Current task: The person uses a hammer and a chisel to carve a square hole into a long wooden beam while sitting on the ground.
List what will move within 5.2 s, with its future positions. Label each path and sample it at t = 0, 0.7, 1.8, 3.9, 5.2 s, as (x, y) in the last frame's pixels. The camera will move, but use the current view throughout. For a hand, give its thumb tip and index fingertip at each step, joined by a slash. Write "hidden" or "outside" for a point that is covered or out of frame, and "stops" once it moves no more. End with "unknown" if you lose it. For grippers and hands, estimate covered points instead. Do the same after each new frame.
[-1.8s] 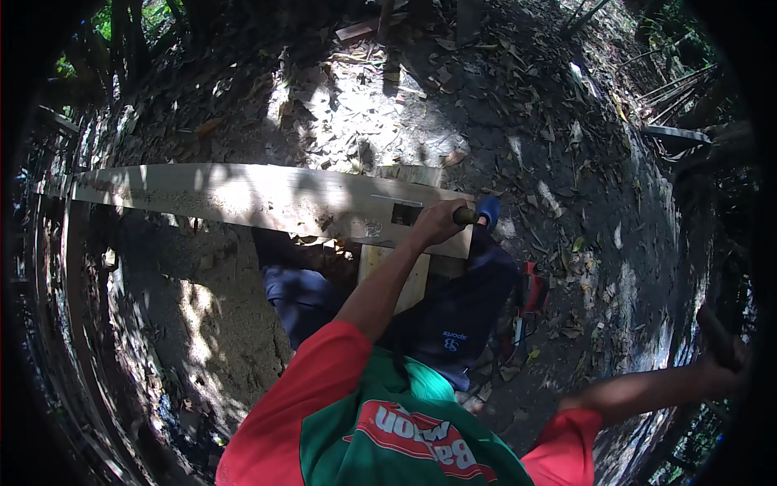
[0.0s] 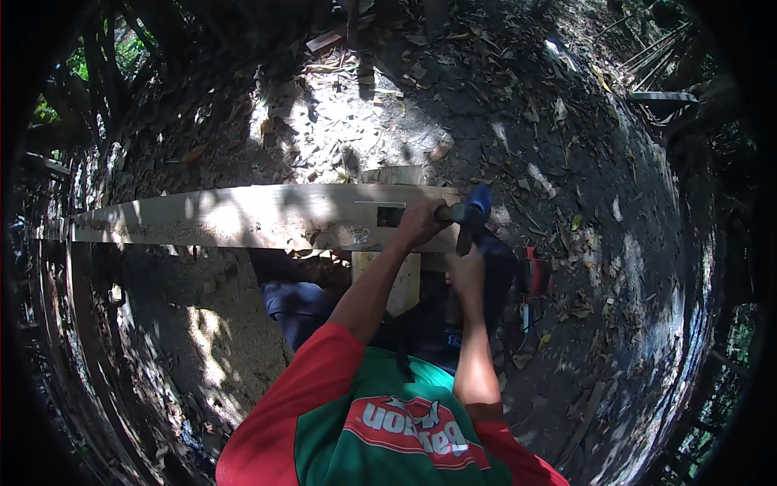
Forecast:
wooden-handled chisel: (427, 215) (402, 231) (379, 197) (387, 199) (338, 218)
steel-headed hammer with wooden handle: (465, 238) (488, 302) (558, 252) hidden (469, 287)
left hand: (442, 219)/(436, 209) (426, 242)/(413, 232) (400, 203)/(388, 200) (406, 204)/(398, 195) (330, 210)/(327, 210)
right hand: (523, 249)/(525, 246) (476, 311)/(481, 310) (527, 246)/(535, 233) unknown

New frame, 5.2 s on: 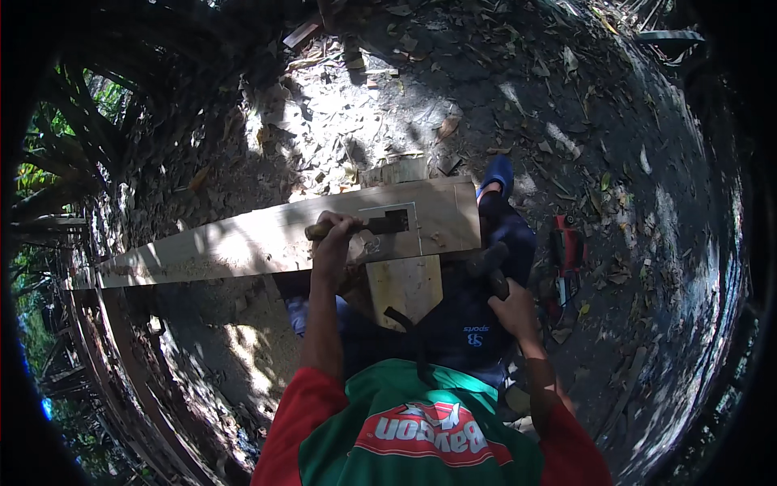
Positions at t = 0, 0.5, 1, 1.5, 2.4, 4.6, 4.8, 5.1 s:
wooden-handled chisel: (350, 227) (294, 266) (311, 262) (310, 262) (305, 260) (408, 197) (416, 194) (433, 199)
steel-headed hammer with wooden handle: (500, 284) (435, 299) (435, 299) (435, 299) (435, 299) (507, 271) (517, 289) (550, 286)
left hand: (340, 220)/(336, 220) (275, 256)/(274, 260) (311, 251)/(307, 255) (314, 253)/(310, 256) (303, 252)/(302, 252) (435, 202)/(416, 202) (444, 200)/(424, 198) (460, 214)/(446, 202)
right hand: (492, 299)/(500, 289) (432, 269)/(446, 255) (417, 201)/(422, 196) (410, 222)/(410, 218) (410, 195)/(412, 200) (489, 282)/(496, 266) (497, 297)/(504, 280) (530, 294)/(537, 278)

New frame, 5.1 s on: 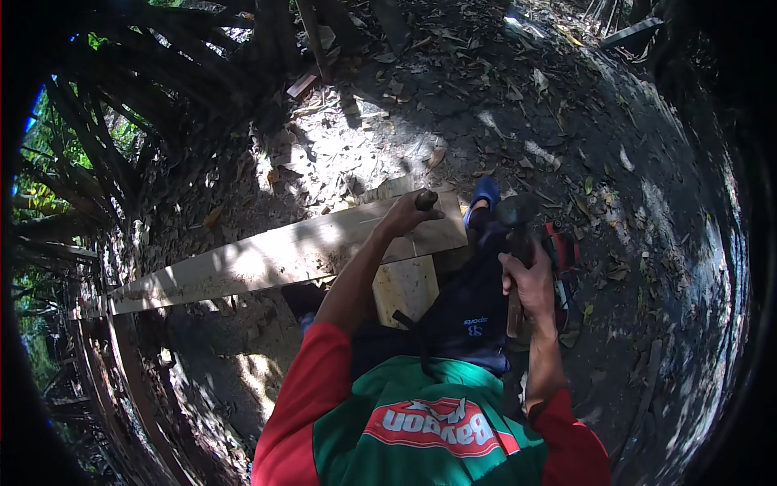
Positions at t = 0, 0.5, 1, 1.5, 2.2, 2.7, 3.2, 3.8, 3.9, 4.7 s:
wooden-handled chisel: (418, 207) (419, 207) (431, 210) (418, 215) (394, 204) (390, 208) (388, 214) (388, 210) (387, 211) (391, 219)
steel-headed hammer with wooden handle: (520, 245) (471, 224) (720, 218) (518, 262) (496, 268) (498, 269) (493, 264) (408, 195) (417, 183) (465, 273)
left hand: (442, 215)/(429, 209) (436, 222)/(430, 216) (449, 224)/(438, 214) (434, 232)/(421, 222) (416, 206)/(406, 200) (407, 213)/(397, 204) (402, 219)/(394, 213) (400, 213)/(394, 210) (401, 214)/(393, 212) (413, 221)/(400, 218)
right hand: (503, 255)/(507, 243) (459, 240)/(462, 238) (751, 201)/(746, 210) (507, 274)/(509, 274) (487, 278)/(490, 277) (488, 281)/(491, 280) (482, 274)/(485, 271) (409, 211)/(418, 204) (416, 199)/(427, 192) (460, 282)/(465, 271)

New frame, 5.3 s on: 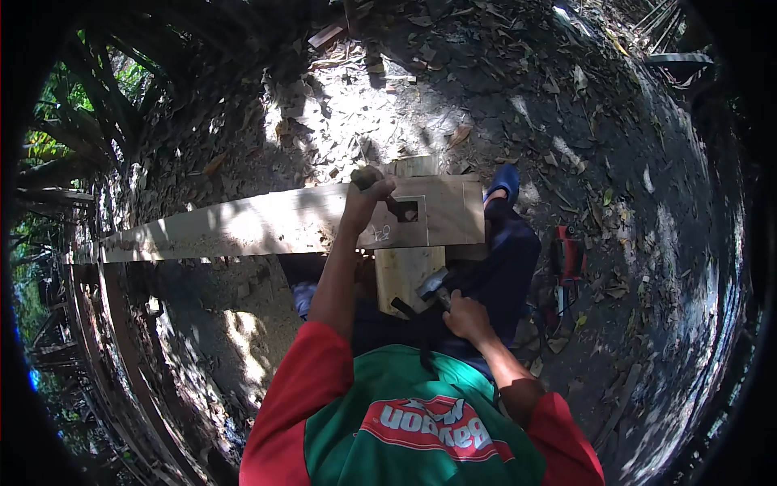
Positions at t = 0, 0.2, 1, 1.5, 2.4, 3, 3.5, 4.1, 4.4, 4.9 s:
wooden-handled chisel: (380, 192) (376, 199) (307, 239) (302, 238) (323, 216) (394, 197) (401, 190) (412, 191) (409, 193) (403, 198)
steel-headed hammer with wooden handle: (449, 305) (446, 304) (453, 307) (453, 307) (453, 307) (484, 252) hidden hidden hidden (452, 289)
left hand: (386, 182)/(378, 188) (386, 194)/(379, 194) (314, 229)/(307, 232) (309, 227)/(303, 231) (329, 208)/(321, 211) (419, 192)/(404, 194) (424, 187)/(412, 191) (428, 192)/(416, 195) (431, 195)/(419, 197) (428, 204)/(415, 205)
right hand: (445, 315)/(457, 302) (443, 315)/(454, 304) (415, 202)/(413, 197) (412, 217)/(416, 219) (444, 269)/(459, 271) (476, 268)/(482, 234) (677, 65)/(666, 55) unknown

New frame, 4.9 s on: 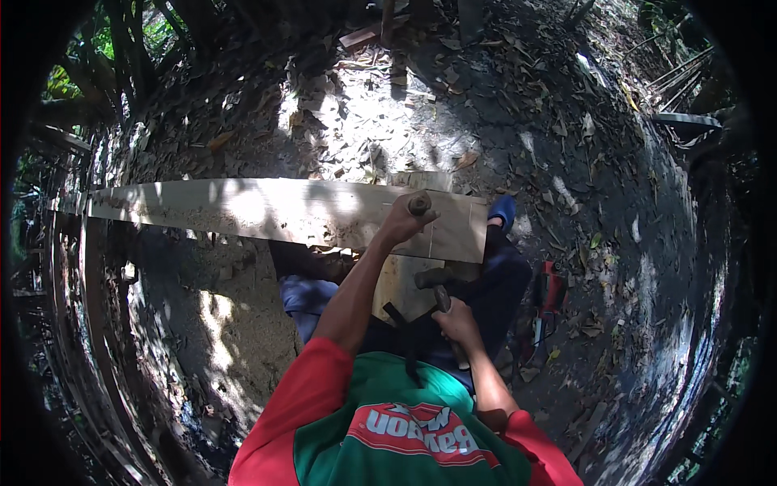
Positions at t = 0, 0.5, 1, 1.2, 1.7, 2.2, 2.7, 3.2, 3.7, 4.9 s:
wooden-handled chisel: (416, 209) (413, 161) (460, 230) (460, 224) (454, 226) (455, 223) (455, 226) (458, 225) (455, 222) (406, 196)
steel-headed hammer with wooden handle: (446, 304) (428, 327) (495, 297) (611, 283) (702, 317) (517, 239) (585, 257) (705, 337) (568, 282) (436, 317)
left hand: (439, 219)/(426, 217) (439, 156)/(425, 161) (495, 234)/(482, 227) (497, 229)/(484, 220) (486, 225)/(474, 218) (484, 226)/(475, 220) (482, 225)/(474, 218) (484, 225)/(474, 220) (477, 227)/(471, 219) (424, 189)/(413, 187)
right hand: (436, 314)/(443, 310) (427, 337)/(438, 328) (484, 304)/(487, 294) (600, 277)/(608, 265) (722, 303)/(722, 295) (505, 247)/(512, 246) (595, 247)/(595, 250) (720, 315)/(720, 321) (555, 287)/(561, 287) (432, 331)/(444, 321)

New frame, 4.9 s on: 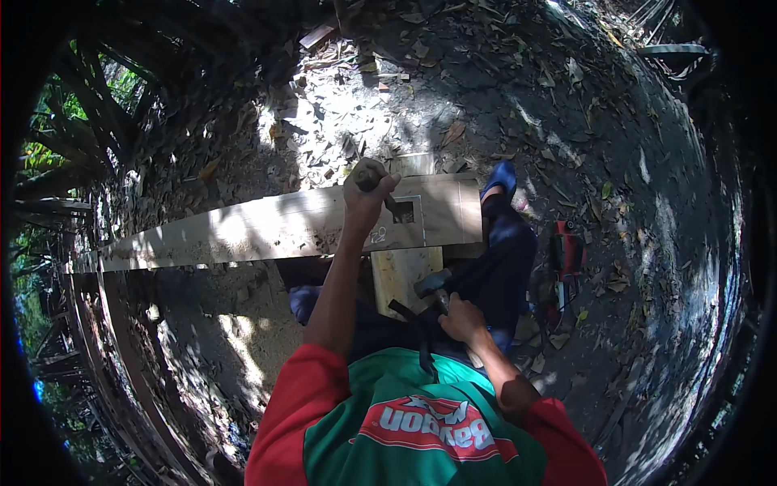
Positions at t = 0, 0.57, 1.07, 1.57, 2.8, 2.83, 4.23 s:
wooden-handled chisel: (379, 191) (392, 203) (389, 202) (400, 198) (332, 227) (327, 230) (316, 228)
steel-headed hammer with wooden handle: (446, 303) (443, 303) (570, 199) hidden (427, 304) (427, 304) (435, 302)
left hand: (396, 179)/(385, 179) (409, 199)/(399, 197) (407, 196)/(398, 195) (421, 198)/(411, 196) (346, 219)/(335, 222) (338, 225)/(327, 228) (324, 214)/(315, 219)
right hand: (442, 318)/(454, 305) (442, 316)/(453, 304) (534, 204)/(546, 171) unknown

